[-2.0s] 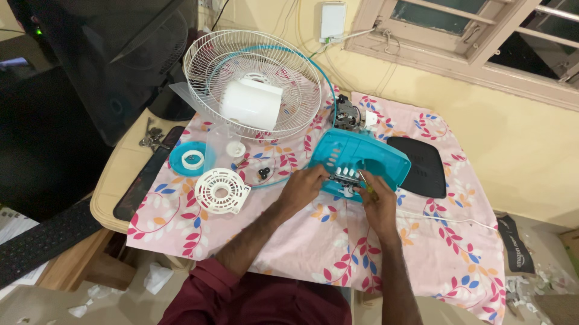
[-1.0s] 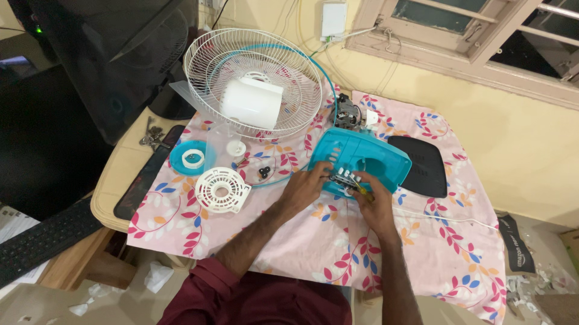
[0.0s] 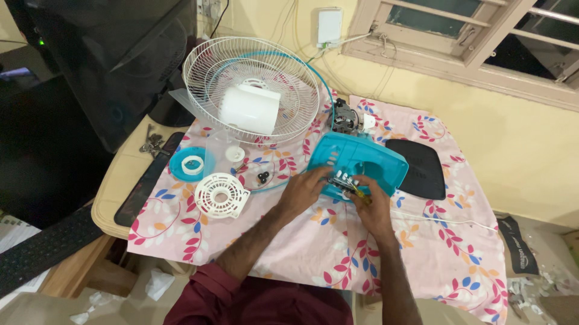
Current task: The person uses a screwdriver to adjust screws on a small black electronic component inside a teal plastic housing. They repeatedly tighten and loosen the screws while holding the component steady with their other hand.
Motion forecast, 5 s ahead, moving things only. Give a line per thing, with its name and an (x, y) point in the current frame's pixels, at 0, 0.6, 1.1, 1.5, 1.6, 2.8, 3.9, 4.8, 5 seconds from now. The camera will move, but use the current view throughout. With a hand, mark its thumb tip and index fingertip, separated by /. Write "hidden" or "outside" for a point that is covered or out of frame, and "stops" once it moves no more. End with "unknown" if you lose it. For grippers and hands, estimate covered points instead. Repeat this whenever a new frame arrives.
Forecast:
yellow-handled screwdriver: (359, 193) (363, 182) hidden hidden hidden hidden (356, 196) (344, 201) (345, 200)
left hand: (325, 183)/(328, 172) (319, 184)/(327, 176) (312, 180)/(322, 173) (317, 184)/(325, 176) (317, 183)/(325, 175) (315, 187)/(323, 179) (315, 184)/(325, 166) (310, 186)/(327, 169) (310, 185)/(327, 170)
right hand: (349, 195)/(355, 177) (364, 187)/(361, 180) (413, 271)/(404, 284) (415, 284)/(402, 311) (413, 286)/(402, 313) (369, 220)/(369, 217) (347, 195)/(349, 176) (332, 194)/(340, 174) (334, 194)/(339, 176)

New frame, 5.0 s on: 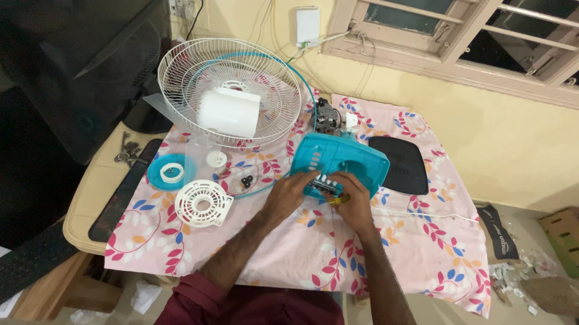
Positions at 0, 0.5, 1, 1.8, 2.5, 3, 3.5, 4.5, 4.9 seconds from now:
yellow-handled screwdriver: (336, 201) (339, 200) (339, 201) (346, 196) (349, 195) (350, 193) (353, 186) (348, 170) (346, 175)
black switch assembly with white buttons: (326, 185) (323, 185) (326, 186) (327, 183) (325, 181) (322, 179) (323, 174) (317, 166) (316, 167)
left hand: (299, 188)/(316, 171) (299, 188)/(314, 171) (299, 190)/(320, 173) (300, 189)/(322, 173) (299, 186)/(315, 169) (300, 180)/(308, 171) (310, 184)/(308, 176) (310, 182)/(306, 177) (310, 181)/(305, 183)
right hand: (324, 196)/(329, 177) (322, 197)/(328, 175) (335, 201)/(326, 173) (339, 194)/(340, 180) (341, 194)/(341, 174) (337, 191)/(341, 175) (342, 184)/(344, 176) (337, 166)/(337, 157) (333, 170)/(335, 161)

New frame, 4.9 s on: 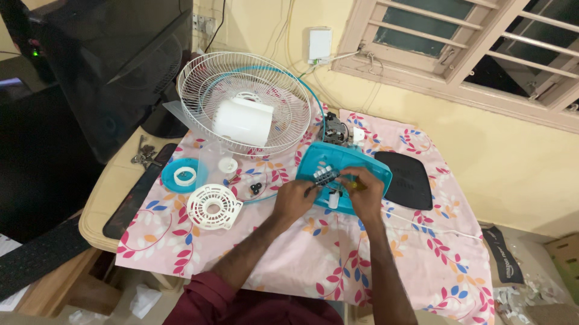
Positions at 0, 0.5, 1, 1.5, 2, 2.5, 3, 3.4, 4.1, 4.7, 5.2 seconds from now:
yellow-handled screwdriver: (353, 184) (384, 212) (410, 227) (378, 212) (385, 205) (391, 210) (474, 237) (478, 223) (410, 174) (401, 200) (393, 224)
white power cord with plug: (427, 227) (427, 227) (430, 228) (418, 206) (422, 210) (423, 216) (428, 218) (428, 229) (389, 221) (400, 190) (389, 215)
right hand: (340, 179)/(343, 170) (378, 198)/(383, 194) (403, 218)/(405, 211) (368, 199)/(374, 196) (377, 197)/(382, 192) (380, 203)/(393, 196) (462, 227)/(460, 235) (465, 233)/(476, 240) (404, 170)/(414, 162) (386, 205)/(390, 204) (377, 217)/(383, 213)

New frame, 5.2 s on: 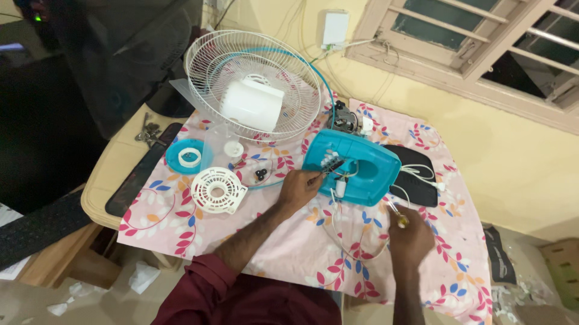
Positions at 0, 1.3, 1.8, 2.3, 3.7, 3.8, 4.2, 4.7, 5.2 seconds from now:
yellow-handled screwdriver: (400, 219) (415, 189) (385, 204) (357, 182) (358, 165) (358, 167) (355, 165) (356, 170) (352, 172)
white power cord with plug: (396, 210) (403, 195) (426, 214) stops
left hand: (323, 178)/(316, 184) (324, 179)/(317, 184) (324, 179)/(318, 184) (323, 179)/(320, 183) (309, 171)/(311, 157) (310, 173)/(311, 158) (325, 182)/(314, 157) (323, 182)/(312, 156) (324, 181)/(317, 158)
right hand: (384, 212)/(390, 208) (393, 196)/(403, 186) (368, 191)/(375, 186) (346, 172)/(355, 160) (342, 160)/(346, 155) stops

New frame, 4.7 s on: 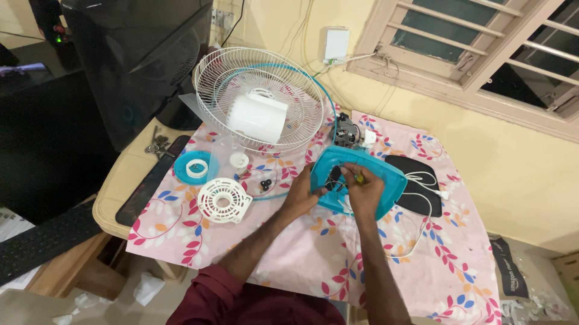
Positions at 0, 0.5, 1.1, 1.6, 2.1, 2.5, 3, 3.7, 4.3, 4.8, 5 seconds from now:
yellow-handled screwdriver: (358, 179) (354, 181) (348, 183) (369, 191) (361, 219) (363, 202) (356, 210) (355, 207) (341, 216) (331, 213) (332, 214)
right hand: (344, 170)/(347, 164) (343, 170)/(347, 163) (335, 177)/(343, 168) (355, 180)/(359, 175) (351, 217)/(358, 207) (359, 199)/(362, 187) (341, 206)/(352, 190) (337, 201)/(351, 195) (334, 217)/(337, 209) (331, 218)/(334, 210) (331, 209)/(331, 205)

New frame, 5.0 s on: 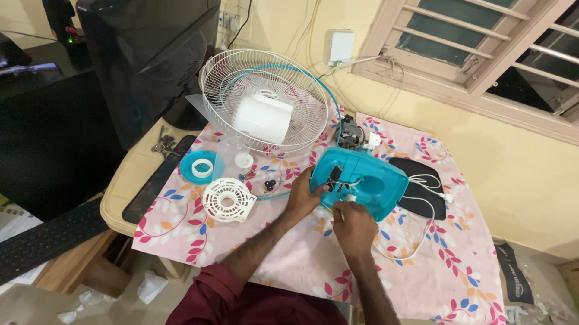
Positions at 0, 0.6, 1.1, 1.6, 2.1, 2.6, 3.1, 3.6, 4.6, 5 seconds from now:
right hand: (335, 210)/(336, 206) (274, 191)/(268, 191) (266, 192)/(265, 190) (345, 180)/(345, 176) (342, 174)/(351, 162) (336, 175)/(337, 168) (280, 189)/(269, 183) (285, 182)/(277, 178) stops

